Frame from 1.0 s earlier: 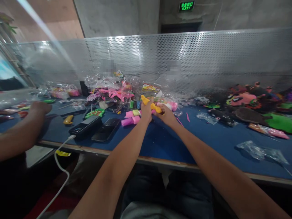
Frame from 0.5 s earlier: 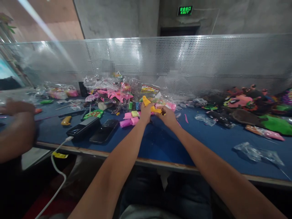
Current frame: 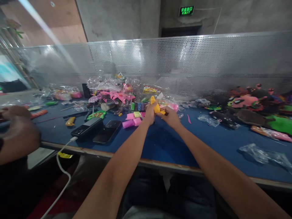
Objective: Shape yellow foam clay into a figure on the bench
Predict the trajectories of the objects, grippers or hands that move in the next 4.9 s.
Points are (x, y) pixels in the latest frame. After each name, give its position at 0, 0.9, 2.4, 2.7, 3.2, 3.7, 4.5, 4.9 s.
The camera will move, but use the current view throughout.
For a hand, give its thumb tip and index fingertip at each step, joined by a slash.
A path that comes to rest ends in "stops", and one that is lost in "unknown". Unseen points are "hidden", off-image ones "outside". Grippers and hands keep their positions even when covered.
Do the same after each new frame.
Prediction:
yellow foam clay figure: (156, 108) (155, 109) (154, 110) (155, 110) (159, 108) (157, 112) (165, 107) (163, 107)
left hand: (159, 101)/(157, 100) (157, 99)/(156, 103) (146, 99)/(146, 101) (149, 100)/(149, 101) (155, 103)/(154, 100) (153, 100)/(154, 102) (159, 107)/(160, 107) (161, 111)/(163, 112)
right hand: (157, 113)/(160, 112) (156, 114)/(157, 112) (159, 116)/(159, 111) (159, 116)/(159, 110) (162, 111)/(162, 106) (157, 114)/(157, 112) (165, 105)/(165, 105) (162, 107)/(164, 105)

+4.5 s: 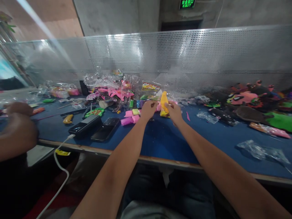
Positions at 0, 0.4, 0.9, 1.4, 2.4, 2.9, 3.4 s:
yellow foam clay figure: (164, 104) (162, 104) (160, 106) (152, 108) (154, 103) (156, 106) (154, 106)
left hand: (158, 104)/(159, 104) (160, 108)/(162, 109) (162, 100)/(160, 98) (151, 96)/(151, 100) (156, 97)/(155, 101) (154, 93)/(154, 102) (151, 93)/(152, 101)
right hand: (164, 102)/(164, 102) (161, 104)/(163, 102) (158, 109)/(160, 103) (154, 113)/(154, 108) (154, 108)/(154, 104) (156, 101)/(156, 108) (157, 101)/(157, 105)

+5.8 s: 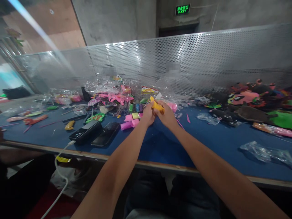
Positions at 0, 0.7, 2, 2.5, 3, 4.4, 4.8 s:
yellow foam clay figure: (157, 106) (158, 111) (154, 109) (158, 113) (161, 110) (157, 106) (162, 103)
left hand: (154, 99)/(156, 101) (155, 99)/(158, 103) (153, 100)/(153, 102) (158, 103)/(158, 108) (157, 99)/(158, 104) (153, 99)/(153, 100) (163, 104)/(161, 102)
right hand: (155, 108)/(156, 103) (164, 102)/(158, 108) (152, 113)/(153, 104) (153, 106)/(149, 108) (166, 101)/(162, 97) (155, 109)/(157, 104) (161, 108)/(160, 102)

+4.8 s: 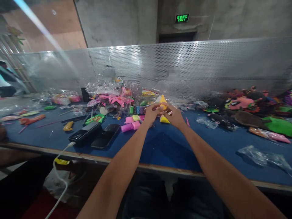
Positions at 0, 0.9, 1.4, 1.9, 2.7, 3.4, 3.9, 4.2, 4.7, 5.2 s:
yellow foam clay figure: (163, 106) (159, 112) (160, 113) (162, 113) (161, 110) (160, 110) (162, 110) (163, 107) (164, 107) (163, 109)
left hand: (164, 107)/(162, 105) (165, 106)/(163, 105) (164, 104)/(165, 109) (167, 106)/(171, 112) (164, 104)/(168, 107) (161, 102)/(166, 104) (163, 104)/(164, 103) (158, 101)/(158, 97) (161, 102)/(161, 99) (161, 102)/(157, 101)
right hand: (162, 111)/(161, 105) (157, 117)/(160, 111) (155, 118)/(157, 116) (157, 121)/(160, 118) (158, 118)/(161, 118) (157, 112)/(159, 116) (161, 109)/(160, 114) (159, 110)/(162, 110) (161, 110)/(165, 106) (161, 109)/(161, 111)

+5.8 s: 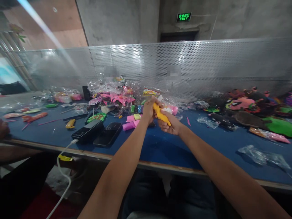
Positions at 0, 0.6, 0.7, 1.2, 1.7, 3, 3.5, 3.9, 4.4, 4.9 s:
yellow foam clay figure: (160, 114) (161, 112) (161, 113) (159, 112) (159, 111) (158, 113) (160, 111) (163, 110) stops
left hand: (154, 93)/(157, 103) (165, 99)/(163, 100) (166, 99)/(163, 103) (154, 90)/(156, 105) (148, 89)/(152, 103) (147, 88)/(152, 105) (162, 97)/(161, 96) (166, 101)/(168, 100) (163, 99)/(169, 104) (163, 101)/(168, 106)
right hand: (158, 110)/(158, 118) (159, 108)/(160, 117) (159, 110)/(161, 117) (156, 114)/(157, 119) (152, 116)/(155, 112) (153, 116)/(155, 118) (157, 108)/(157, 114) (160, 107)/(161, 114) (162, 108)/(161, 113) (158, 109)/(161, 114)

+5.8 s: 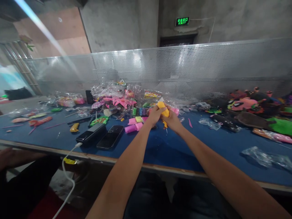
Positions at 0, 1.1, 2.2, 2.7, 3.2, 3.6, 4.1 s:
yellow foam clay figure: (164, 111) (161, 112) (166, 108) (166, 106) (166, 106) (167, 121) (168, 126)
left hand: (168, 106)/(168, 105) (162, 102)/(162, 102) (167, 104)/(171, 103) (167, 106)/(165, 100) (166, 106)/(165, 100) (170, 120)/(170, 118) (163, 131)/(166, 124)
right hand: (156, 116)/(161, 112) (161, 113)/(160, 112) (166, 113)/(164, 107) (167, 107)/(167, 106) (167, 108)/(168, 105) (168, 124)/(168, 116) (169, 131)/(165, 125)

